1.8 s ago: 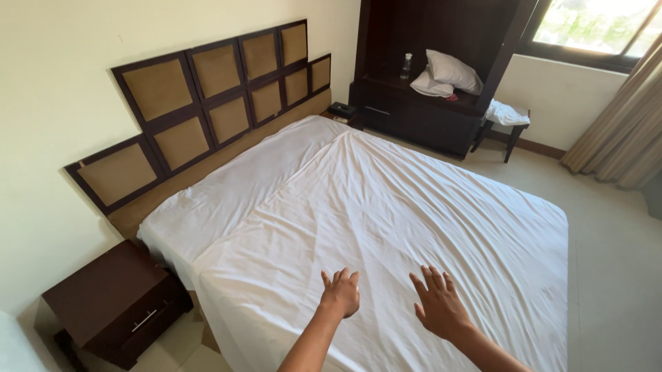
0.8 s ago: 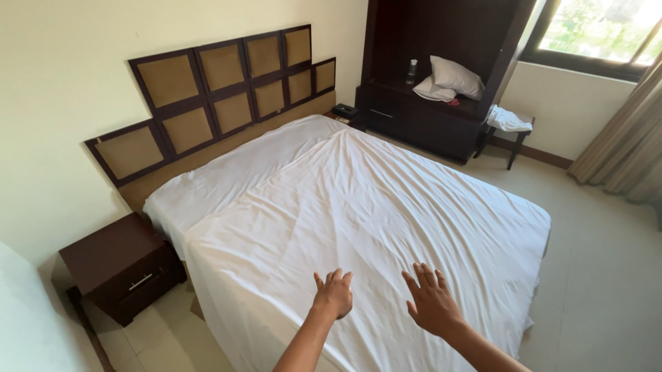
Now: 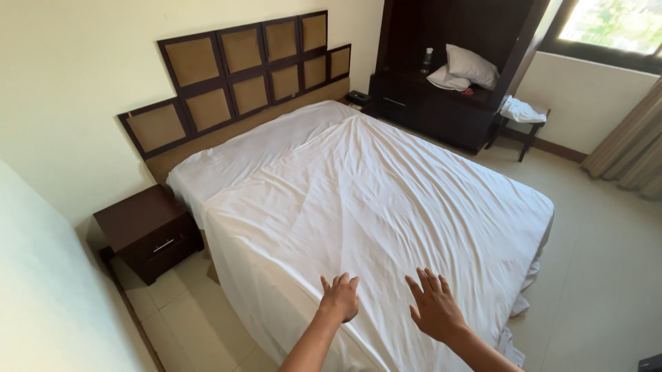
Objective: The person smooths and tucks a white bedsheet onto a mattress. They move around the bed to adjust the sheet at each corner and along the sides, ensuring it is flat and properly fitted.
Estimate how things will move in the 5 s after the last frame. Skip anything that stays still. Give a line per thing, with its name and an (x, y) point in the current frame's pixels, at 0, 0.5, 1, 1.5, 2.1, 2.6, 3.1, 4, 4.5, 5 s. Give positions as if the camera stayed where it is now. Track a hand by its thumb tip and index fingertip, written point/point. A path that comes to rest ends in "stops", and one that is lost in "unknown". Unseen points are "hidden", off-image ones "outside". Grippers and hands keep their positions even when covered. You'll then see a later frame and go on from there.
white bedsheet: (370, 214) (370, 214) (370, 214) (370, 214) (370, 214) (370, 214) (370, 214) (370, 214) (370, 214) (370, 266)
left hand: (354, 296)/(355, 280) (363, 310)/(364, 291) (399, 337)/(396, 316) (412, 360)/(403, 332) outside/(392, 359) outside/(439, 345) outside/(484, 366) outside outside outside
right hand: (412, 309)/(410, 278) (425, 325)/(423, 292) (467, 349)/(461, 314) (481, 369)/(473, 332) outside/(472, 359) outside/(518, 334) outside/(541, 344) outside outside/(429, 368) (402, 368)/(391, 345)

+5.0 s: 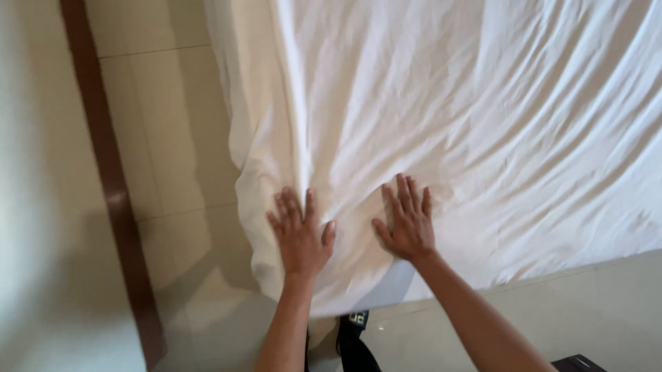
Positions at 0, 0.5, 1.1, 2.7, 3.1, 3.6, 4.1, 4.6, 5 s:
white bedsheet: (476, 41) (462, 23) outside (510, 5) (548, 26) (579, 16) outside outside outside
left hand: (331, 225)/(310, 192) (321, 224)/(303, 196) (323, 223)/(298, 199) (284, 171)/(276, 154) (291, 173)/(285, 152) (314, 188)/(308, 167) (313, 190)/(306, 173) (306, 177)/(293, 155) (292, 166)/(289, 150)
right hand: (375, 220)/(387, 185) (370, 217)/(383, 188) (375, 215)/(384, 187) (361, 208)/(371, 181) (364, 209)/(377, 182) (378, 198)/(376, 184) (381, 204)/(382, 192) (385, 207)/(385, 193) (374, 212)/(380, 193)

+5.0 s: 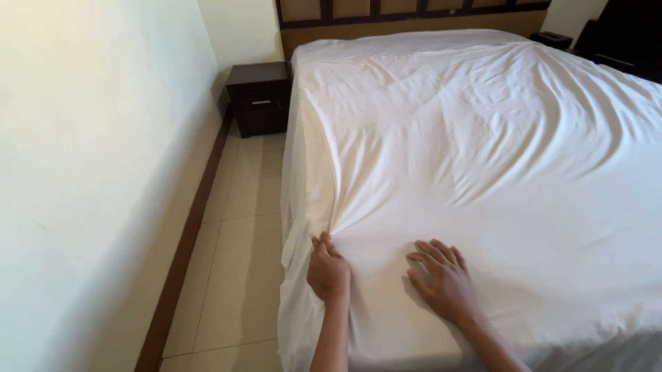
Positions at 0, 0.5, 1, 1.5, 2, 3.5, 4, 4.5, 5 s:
white bedsheet: (481, 119) (486, 109) (451, 115) (443, 116) (450, 112) (455, 111) (493, 118) (482, 115) (482, 110)
left hand: (328, 237)/(326, 234) (340, 241)/(315, 223) (336, 224)/(308, 213) (301, 203)/(289, 208) (276, 213)/(285, 224) (311, 245)/(288, 242) (332, 262)/(309, 262) (323, 260)/(317, 258) (322, 259)/(319, 259)
right hand: (411, 273)/(412, 256) (410, 270)/(415, 237) (351, 255)/(370, 218) (308, 247)/(326, 217) (304, 256)/(304, 246) (319, 231)/(321, 217) (389, 287)/(398, 258) (418, 286)/(417, 270) (422, 283)/(425, 279)

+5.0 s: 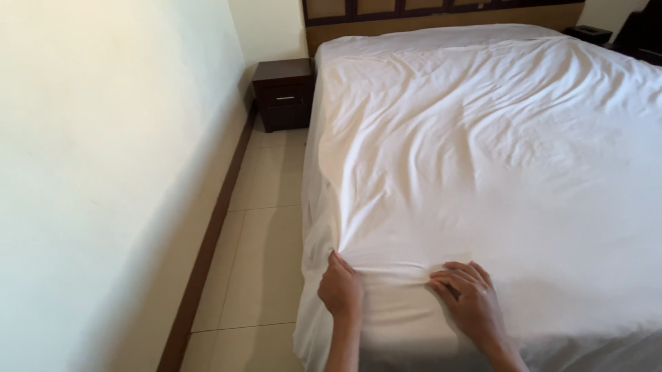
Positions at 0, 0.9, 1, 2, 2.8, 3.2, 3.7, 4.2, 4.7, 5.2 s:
white bedsheet: (496, 119) (512, 125) (512, 119) (525, 125) (531, 134) (525, 134) (524, 135) (518, 135) (477, 118) (472, 142)
left hand: (338, 256)/(335, 256) (330, 256)/(329, 258) (330, 258)/(327, 256) (465, 294)/(466, 285) (566, 334)/(557, 284) (562, 304)/(563, 287) (567, 306)/(566, 296) (505, 294)/(490, 264) (391, 224)/(369, 206) (387, 214)/(372, 194)
right hand: (433, 283)/(436, 280) (424, 284)/(429, 284) (434, 291)/(433, 278) (558, 293)/(560, 291) (632, 292)/(636, 293) (623, 278)/(631, 299) (630, 278)/(640, 308) (530, 266)/(534, 266) (403, 229)/(424, 199) (399, 213)/(418, 186)

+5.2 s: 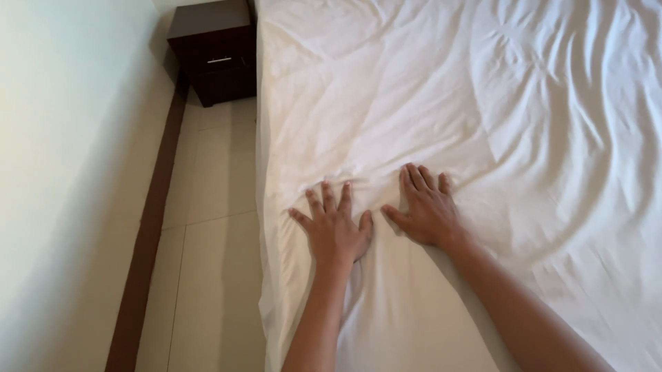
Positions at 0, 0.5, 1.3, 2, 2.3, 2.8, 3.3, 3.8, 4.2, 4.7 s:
white bedsheet: (491, 103) (500, 112) (522, 114) (544, 112) (581, 109) (630, 133) (590, 124) (578, 130) (584, 137) (592, 139)
left hand: (368, 215)/(345, 184) (369, 206)/(344, 185) (357, 201)/(361, 189) (373, 251)/(366, 229) (389, 305)/(375, 269) (397, 366)/(394, 336) (384, 369)/(379, 336) outside/(378, 334) outside/(389, 348) outside/(353, 348)
right hand: (384, 209)/(407, 167) (386, 207)/(408, 170) (389, 206)/(391, 186) (407, 259)/(411, 224) (446, 306)/(447, 260) (493, 328)/(487, 304) (492, 328)/(486, 320) (510, 331)/(502, 331) (516, 338)/(509, 339) (493, 352)/(486, 347)

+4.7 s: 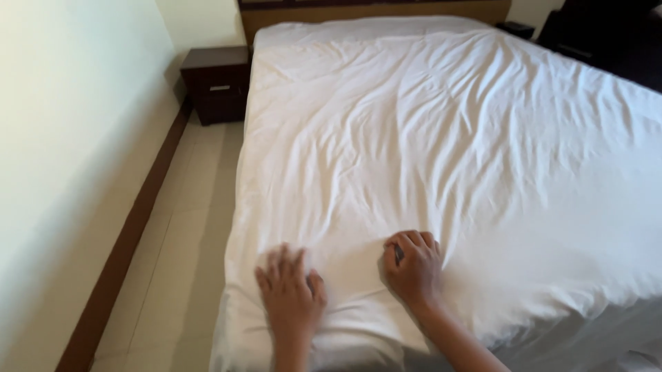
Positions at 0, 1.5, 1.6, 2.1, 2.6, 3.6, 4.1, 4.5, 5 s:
white bedsheet: (434, 114) (466, 118) (465, 119) (469, 123) (463, 125) (447, 119) (432, 115) (424, 111) (427, 105)
left hand: (313, 272)/(309, 252) (453, 200)/(433, 177) (460, 197)/(438, 173) (461, 197)/(454, 183) (473, 208)/(460, 192) (425, 178)/(407, 159) (415, 150)/(396, 139) (415, 142)/(398, 127) (408, 137)/(407, 128)
right hand: (393, 246)/(390, 246) (480, 188)/(483, 165) (479, 187)/(483, 164) (489, 182)/(490, 186) (493, 181)/(493, 189) (448, 178)/(458, 154) (427, 154)/(434, 133) (424, 149)/(425, 127) (431, 142)/(431, 122)

